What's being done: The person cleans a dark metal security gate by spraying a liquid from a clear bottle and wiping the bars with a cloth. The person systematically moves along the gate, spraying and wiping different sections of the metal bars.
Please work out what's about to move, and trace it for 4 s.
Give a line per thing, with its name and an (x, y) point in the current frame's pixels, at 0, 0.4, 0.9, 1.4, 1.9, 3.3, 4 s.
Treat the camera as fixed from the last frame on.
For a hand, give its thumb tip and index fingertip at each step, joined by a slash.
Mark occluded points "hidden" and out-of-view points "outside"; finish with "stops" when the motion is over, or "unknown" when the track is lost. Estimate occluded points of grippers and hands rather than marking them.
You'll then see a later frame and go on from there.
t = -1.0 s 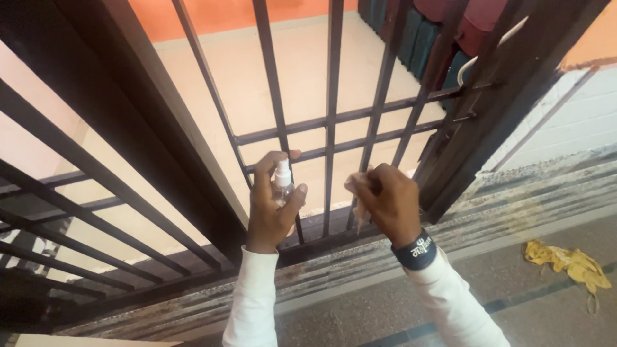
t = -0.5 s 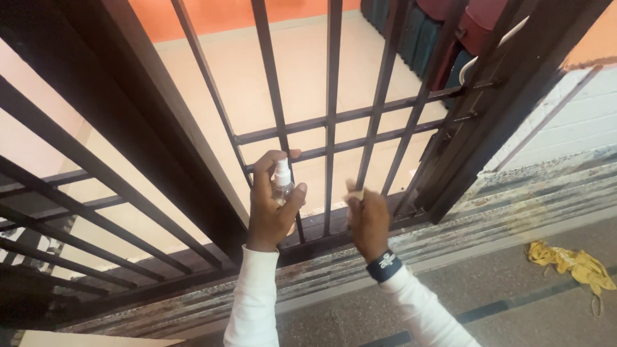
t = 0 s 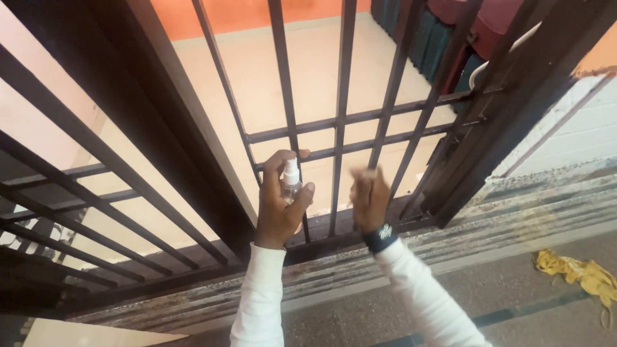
small clear spray bottle: (291, 185) (290, 187) (292, 187) (291, 188) (299, 185) (294, 280) (264, 264)
small beige cloth: (358, 183) (358, 181) (354, 207) (351, 219) (356, 237) (328, 278) (355, 224)
left hand: (311, 188)/(294, 155) (309, 189)/(294, 156) (310, 189)/(294, 156) (309, 189)/(295, 158) (314, 185)/(297, 154) (302, 273)/(302, 258) (290, 254)/(276, 244)
right hand: (365, 175)/(355, 175) (371, 172)/(361, 165) (368, 196)/(355, 194) (356, 217)/(352, 211) (370, 226)/(363, 213) (358, 265)/(339, 260) (354, 231)/(360, 224)

